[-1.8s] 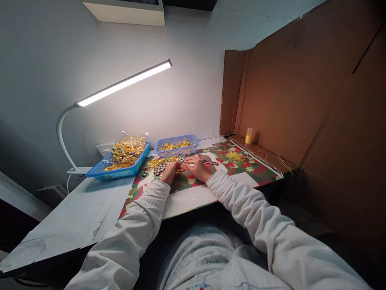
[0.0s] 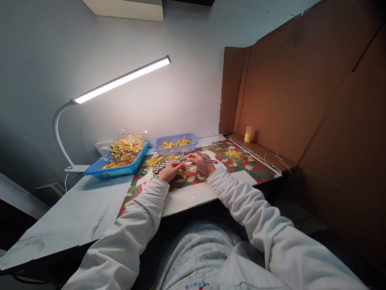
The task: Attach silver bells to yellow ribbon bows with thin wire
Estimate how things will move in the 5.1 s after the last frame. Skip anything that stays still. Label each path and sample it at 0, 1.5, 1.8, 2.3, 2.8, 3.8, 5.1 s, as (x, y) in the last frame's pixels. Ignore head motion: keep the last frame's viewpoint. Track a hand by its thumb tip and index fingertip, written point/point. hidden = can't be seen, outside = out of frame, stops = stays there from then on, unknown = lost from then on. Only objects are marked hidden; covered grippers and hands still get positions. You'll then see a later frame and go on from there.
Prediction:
right hand: (188, 159)/(187, 160) (196, 152)/(197, 155) (198, 154)/(200, 157) (201, 150)/(203, 153) (203, 148)/(204, 153) (186, 171)/(187, 174) (185, 168)/(185, 169)

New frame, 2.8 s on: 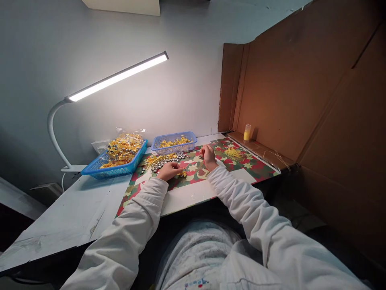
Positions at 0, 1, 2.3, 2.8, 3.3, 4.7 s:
right hand: (202, 147)/(203, 152) (185, 170)/(186, 172) (184, 166)/(184, 168) (184, 165)/(183, 166) (184, 163)/(184, 165) (191, 155)/(189, 158)

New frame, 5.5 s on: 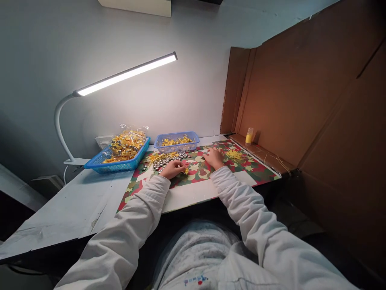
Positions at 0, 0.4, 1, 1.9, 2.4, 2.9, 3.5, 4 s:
yellow ribbon bow with silver bell: (185, 170) (184, 163) (185, 164) (187, 164) (187, 164) (187, 164) (185, 166) (182, 162)
red-handled thread snips: (208, 155) (208, 152) (194, 158) (196, 160) (195, 161) (195, 161) (199, 153) (197, 154)
left hand: (186, 168)/(183, 171) (186, 161)/(181, 163) (188, 162)/(186, 164) (188, 165)/(186, 162) (189, 166)/(186, 163) (189, 166)/(186, 163) (188, 164)/(185, 164) (182, 161)/(181, 161)
right hand: (203, 155)/(206, 153) (206, 154)/(208, 154) (191, 158)/(191, 163) (193, 160)/(196, 166) (193, 160)/(196, 166) (192, 161)/(196, 166) (196, 152)/(200, 159) (194, 161)/(193, 160)

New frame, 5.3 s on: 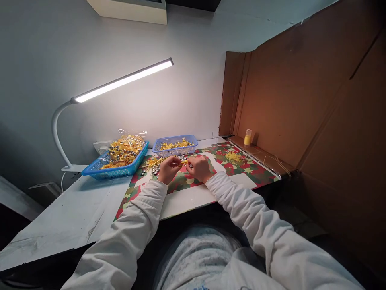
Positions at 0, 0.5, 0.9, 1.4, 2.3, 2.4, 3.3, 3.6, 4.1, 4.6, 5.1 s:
left hand: (183, 165)/(180, 164) (184, 167)/(182, 167) (185, 166)/(182, 166) (184, 167)/(184, 166) (188, 168)/(184, 168) (188, 167)/(184, 168) (180, 168)/(176, 172) (179, 167)/(176, 171) (186, 167)/(183, 171) stops

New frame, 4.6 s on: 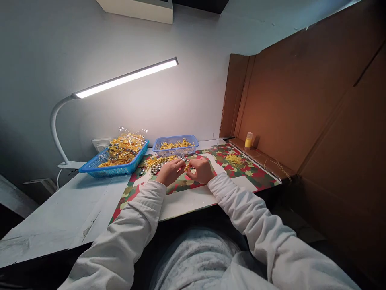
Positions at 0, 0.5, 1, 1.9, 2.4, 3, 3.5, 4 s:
left hand: (184, 167)/(184, 169) (185, 166)/(183, 171) (183, 165)/(183, 169) (186, 162)/(184, 168) (184, 162)/(181, 164) (186, 163)/(181, 170) (189, 170)/(181, 168) (189, 167)/(185, 162)
right hand: (188, 169)/(190, 170) (187, 169)/(191, 171) (189, 163)/(192, 169) (194, 160)/(194, 165) (191, 160)/(191, 165) (187, 165)/(187, 170) (190, 162)/(189, 166) (192, 168)/(196, 169)

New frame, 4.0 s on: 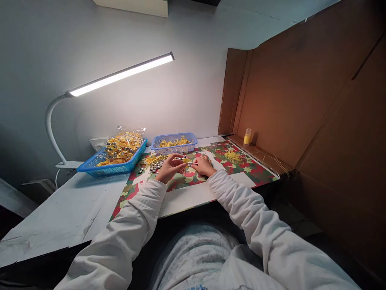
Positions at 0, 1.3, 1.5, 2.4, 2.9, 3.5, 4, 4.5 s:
red-handled thread snips: (194, 164) (192, 162) (192, 162) (199, 155) (211, 166) stops
left hand: (188, 164)/(183, 159) (187, 165)/(185, 162) (187, 165)/(185, 162) (186, 163)/(183, 159) (182, 157)/(182, 164) (186, 163)/(185, 166) (187, 168)/(187, 165) (186, 165)/(182, 170)
right hand: (191, 166)/(195, 166) (189, 164)/(193, 168) (188, 164)/(193, 168) (197, 158)/(200, 157) (186, 163)/(188, 163) (186, 165)/(189, 168) (187, 161)/(191, 168) (187, 159)/(191, 167)

